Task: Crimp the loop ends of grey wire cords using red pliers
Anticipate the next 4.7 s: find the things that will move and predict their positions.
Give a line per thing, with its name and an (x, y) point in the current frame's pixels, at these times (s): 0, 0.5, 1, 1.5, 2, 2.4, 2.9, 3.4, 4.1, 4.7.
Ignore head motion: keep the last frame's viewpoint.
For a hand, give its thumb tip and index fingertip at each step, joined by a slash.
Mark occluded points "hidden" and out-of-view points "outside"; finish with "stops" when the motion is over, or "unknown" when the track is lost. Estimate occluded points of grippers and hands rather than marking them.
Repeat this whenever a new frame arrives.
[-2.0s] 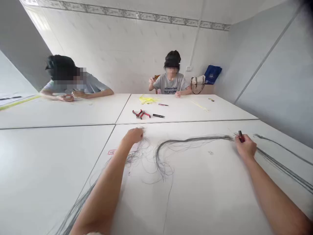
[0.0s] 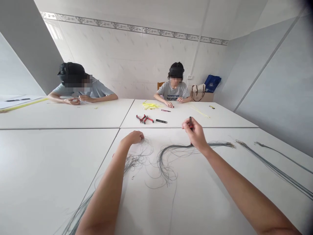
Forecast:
red and black pliers: (191, 123) (281, 124) (221, 115) (204, 126) (231, 120) (210, 127) (207, 135) (206, 139) (200, 144) (200, 144)
single grey wire cord: hidden hidden hidden (156, 104) (169, 115) (179, 123) (190, 132) (168, 128) stops
left hand: (145, 140)/(144, 138) (144, 138)/(143, 138) (196, 148)/(203, 145) (98, 82)/(117, 71) (158, 129)/(160, 136) (153, 106)/(189, 115) (186, 129)/(188, 132) (182, 130)/(188, 134) (183, 132)/(188, 135) (184, 133)/(186, 136)
right hand: (184, 123)/(185, 127) (292, 102)/(304, 102) (207, 109)/(206, 113) (194, 122)/(195, 125) (220, 114)/(220, 118) (199, 122)/(199, 126) (194, 131)/(194, 137) (192, 139)/(196, 144) (191, 144)/(194, 147) (192, 143)/(192, 147)

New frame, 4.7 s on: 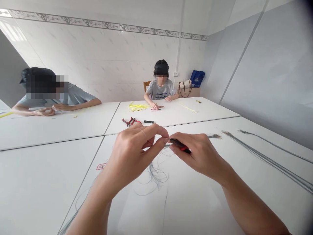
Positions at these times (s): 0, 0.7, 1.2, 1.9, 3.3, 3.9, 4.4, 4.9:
red and black pliers: (181, 146) (180, 146) (180, 145) (193, 146) (194, 136) (187, 141) stops
single grey wire cord: (144, 135) (144, 136) (144, 134) (145, 135) (141, 135) (138, 137) (144, 136) (140, 138)
left hand: (162, 138)/(164, 141) (160, 137)/(164, 141) (156, 132)/(160, 135) (166, 140)/(173, 144) (166, 137)/(170, 141) (163, 137)/(166, 142) (165, 140)/(167, 143) (165, 141)/(166, 145)
right hand: (172, 147)/(174, 150) (172, 146)/(172, 149) (172, 147)/(173, 151) (175, 143)/(181, 147) (185, 140)/(177, 120) (180, 139)/(179, 140) (178, 140)/(178, 143) (180, 139)/(178, 138)

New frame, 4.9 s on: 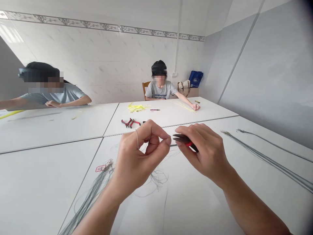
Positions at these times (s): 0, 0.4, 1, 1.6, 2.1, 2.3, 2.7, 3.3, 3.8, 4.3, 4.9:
red and black pliers: (186, 141) (185, 142) (185, 143) (183, 143) (186, 144) (186, 143) (185, 145) (186, 147) (186, 148) (184, 146) (185, 144)
right hand: (179, 139)/(177, 138) (178, 138)/(178, 138) (177, 140)/(176, 140) (180, 137)/(178, 135) (177, 144)/(174, 141) (180, 140)/(176, 136) (179, 140)/(176, 134) (174, 149)/(173, 146) (175, 149)/(173, 147) (182, 138)/(177, 136) (182, 138)/(178, 133)

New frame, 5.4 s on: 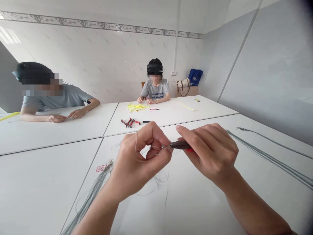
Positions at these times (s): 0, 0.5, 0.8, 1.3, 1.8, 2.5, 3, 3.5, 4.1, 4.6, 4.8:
red and black pliers: (184, 146) (186, 148) (182, 144) (185, 147) (182, 144) (184, 150) (198, 150) (197, 151) (195, 152) (196, 123) (204, 110)
single grey wire cord: (136, 141) (138, 141) (139, 140) (140, 140) (141, 141) (144, 142) (138, 143) (145, 144) (137, 142) hidden hidden
left hand: (165, 146)/(163, 152) (163, 147)/(163, 151) (164, 146)/(162, 150) (163, 147)/(162, 151) (159, 144)/(160, 150) (158, 142)/(162, 149) (171, 147)/(168, 154) (168, 148)/(169, 154) (164, 147)/(166, 152) (157, 124)/(159, 132) (145, 120)/(147, 129)
right hand: (184, 133)/(178, 133) (178, 145)/(173, 142) (183, 136)/(176, 132) (179, 144)/(171, 141) (184, 136)/(174, 134) (182, 144)/(171, 142) (178, 150)/(183, 154) (180, 147)/(183, 153) (182, 146)/(185, 153) (187, 122)/(188, 126) (199, 113)/(200, 115)

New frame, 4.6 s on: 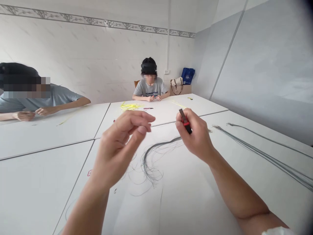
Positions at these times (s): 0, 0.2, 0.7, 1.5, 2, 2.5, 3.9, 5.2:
red and black pliers: (186, 122) (194, 109) (208, 125) (213, 131) (213, 129) (158, 125) (140, 132) (142, 129)
small tangled bunch of grey wire cords: (115, 148) (115, 148) (115, 148) (121, 149) (122, 148) (120, 135) (121, 139) (121, 135)
left hand: (147, 126)/(150, 133) (136, 121)/(139, 130) (154, 131)/(157, 139) (114, 146)/(117, 146) (117, 143)/(118, 143) (118, 126)/(116, 126) (121, 126)/(120, 128) (119, 127)/(118, 129)
right hand: (177, 121)/(179, 125) (190, 112)/(191, 113) (207, 127)/(207, 129) (213, 132)/(212, 130) (209, 129)/(212, 131) (150, 129)/(152, 129) (131, 138)/(132, 137) (132, 134)/(136, 134)

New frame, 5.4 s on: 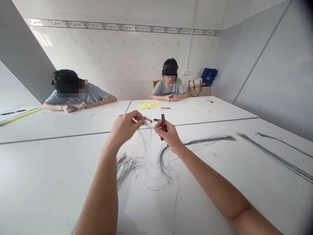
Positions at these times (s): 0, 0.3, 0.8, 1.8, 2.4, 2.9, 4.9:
small tangled bunch of grey wire cords: (146, 128) (146, 128) (146, 128) (145, 128) (145, 128) (145, 128) (143, 151)
left hand: (143, 121)/(142, 123) (144, 121)/(143, 123) (144, 121)/(143, 123) (143, 121)/(142, 122) (143, 121)/(142, 123) (142, 120)/(141, 122) (163, 123)/(168, 118)

